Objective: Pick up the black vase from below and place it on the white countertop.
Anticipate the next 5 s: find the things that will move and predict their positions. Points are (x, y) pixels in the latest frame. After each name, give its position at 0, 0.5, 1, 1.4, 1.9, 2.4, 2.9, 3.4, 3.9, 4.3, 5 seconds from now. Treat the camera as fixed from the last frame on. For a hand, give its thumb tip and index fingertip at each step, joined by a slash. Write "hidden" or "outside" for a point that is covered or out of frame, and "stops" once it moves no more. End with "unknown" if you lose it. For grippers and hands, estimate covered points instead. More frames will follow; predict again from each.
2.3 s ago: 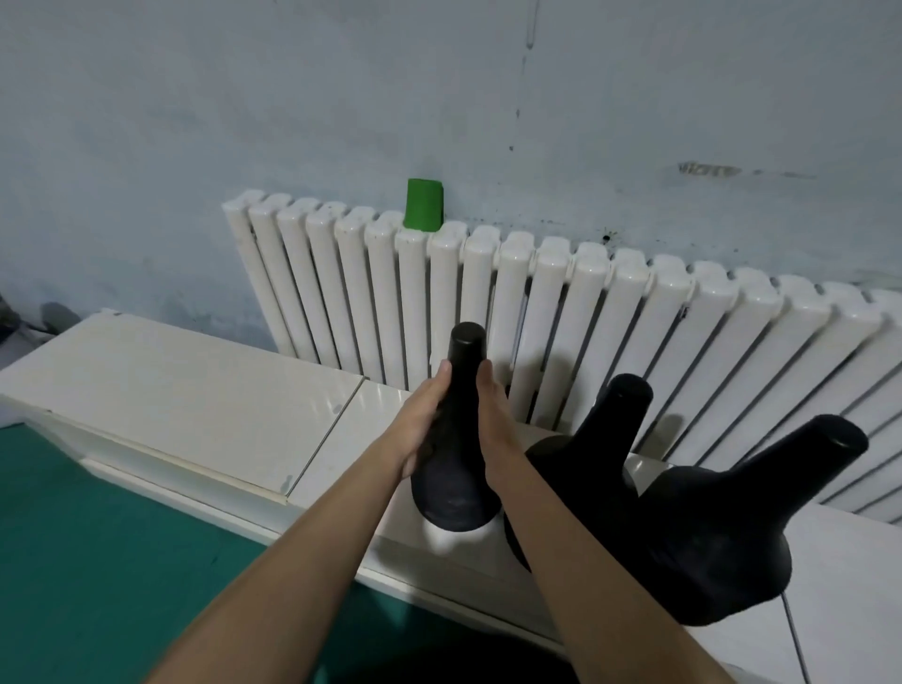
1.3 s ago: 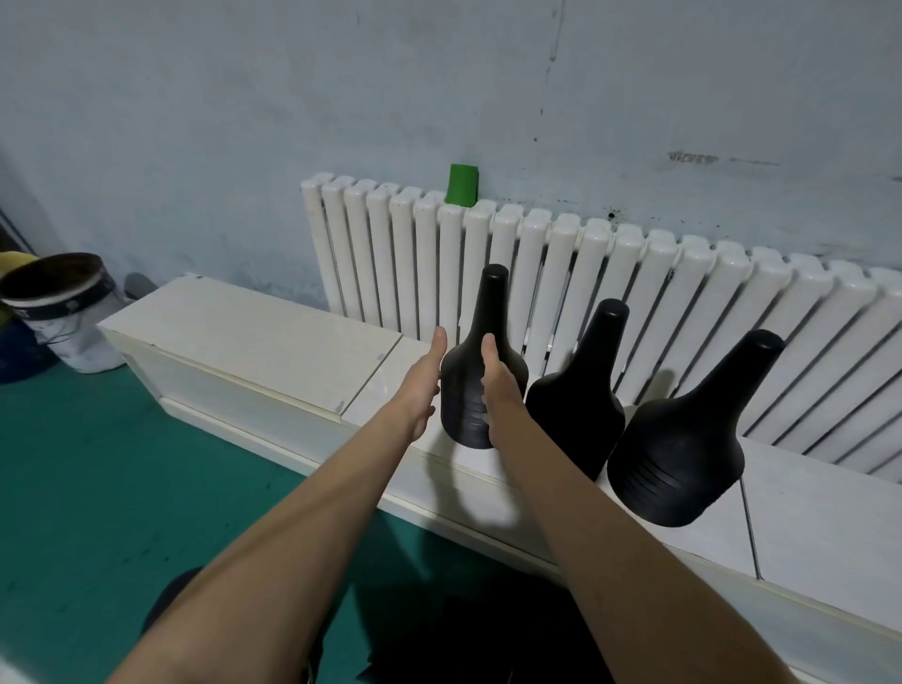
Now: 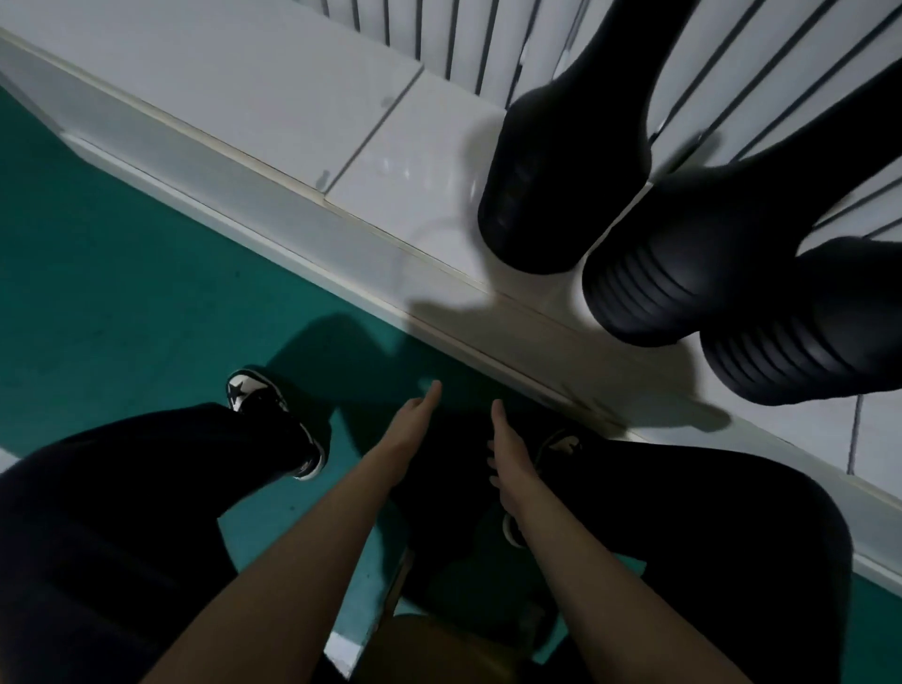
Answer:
black vase: (454, 458) (454, 458) (469, 446) (463, 416) (459, 399) (463, 408) (481, 407) (466, 397) (445, 385) (454, 366) (535, 288)
left hand: (441, 383)/(440, 403) (443, 426)/(440, 439) (465, 430)/(462, 421) (456, 420)/(442, 405) (445, 400)/(437, 391) (445, 397)/(438, 393) (459, 404)/(450, 398) (450, 397)/(432, 399) (426, 395)/(435, 373) (449, 351)/(445, 335) (560, 246)/(567, 197)
right hand: (496, 400)/(491, 424) (488, 445)/(484, 466) (482, 436)/(481, 457) (470, 405)/(483, 430) (463, 397)/(473, 411) (479, 402)/(464, 418) (496, 425)/(487, 432) (483, 392)/(478, 404) (460, 393)/(460, 378) (471, 339)/(471, 336) (588, 217)/(574, 216)

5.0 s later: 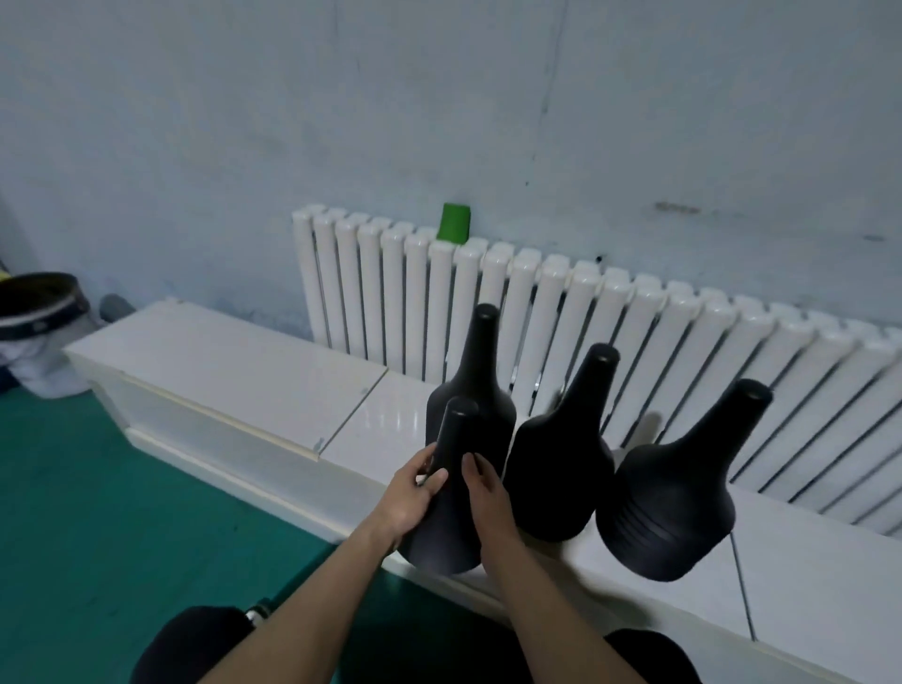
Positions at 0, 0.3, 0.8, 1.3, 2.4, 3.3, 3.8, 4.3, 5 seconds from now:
black vase: (448, 496) (463, 427) (497, 314) (488, 315) (472, 384) (471, 376) stops
left hand: (445, 469)/(448, 443) (460, 409)/(467, 378) (500, 285)/(505, 250) (485, 287)/(486, 264) (455, 340)/(462, 367) (376, 397)/(385, 420) (355, 506)/(360, 525) (351, 612)/(357, 638) outside
right hand: (461, 452)/(461, 451) (476, 388)/(472, 388) (530, 266)/(523, 262) (513, 275)/(505, 274) (489, 335)/(471, 361) (428, 396)/(425, 422) (404, 498)/(418, 520) (398, 608)/(404, 633) (395, 666)/outside

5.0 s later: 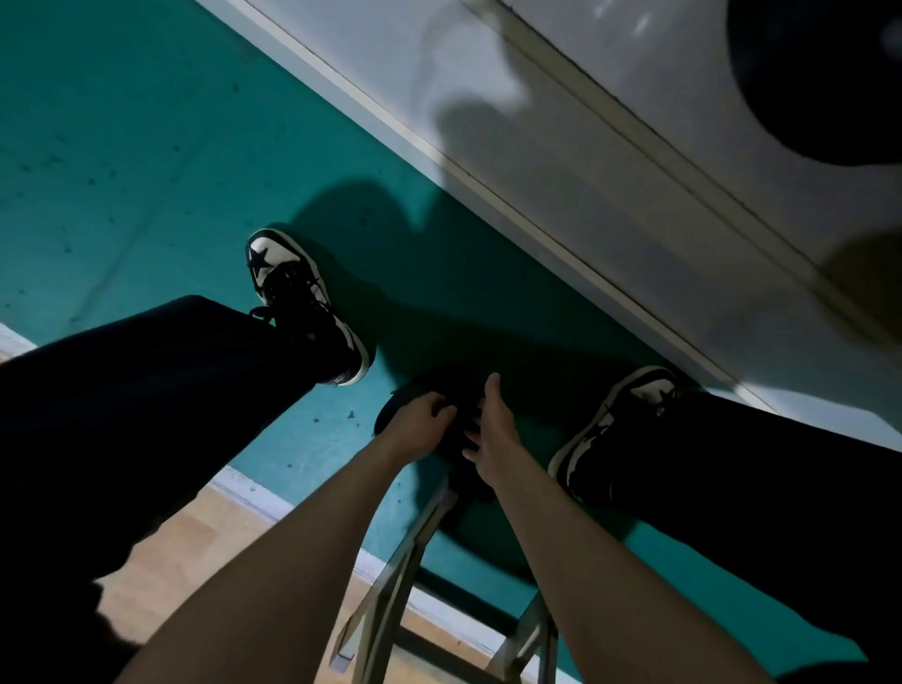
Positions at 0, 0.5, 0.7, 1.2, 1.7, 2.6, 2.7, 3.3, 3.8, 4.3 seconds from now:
black vase: (443, 416) (452, 406) (466, 390) (506, 367) (798, 352) hidden hidden hidden hidden hidden
left hand: (453, 407)/(449, 400) (442, 399)/(452, 402) (433, 382)/(444, 374) (430, 332)/(456, 324) (564, 295)/(538, 209) unknown
right hand: (490, 374)/(467, 399) (496, 377)/(462, 398) (503, 383)/(475, 400) (546, 343)/(519, 362) (819, 320)/(857, 306) unknown

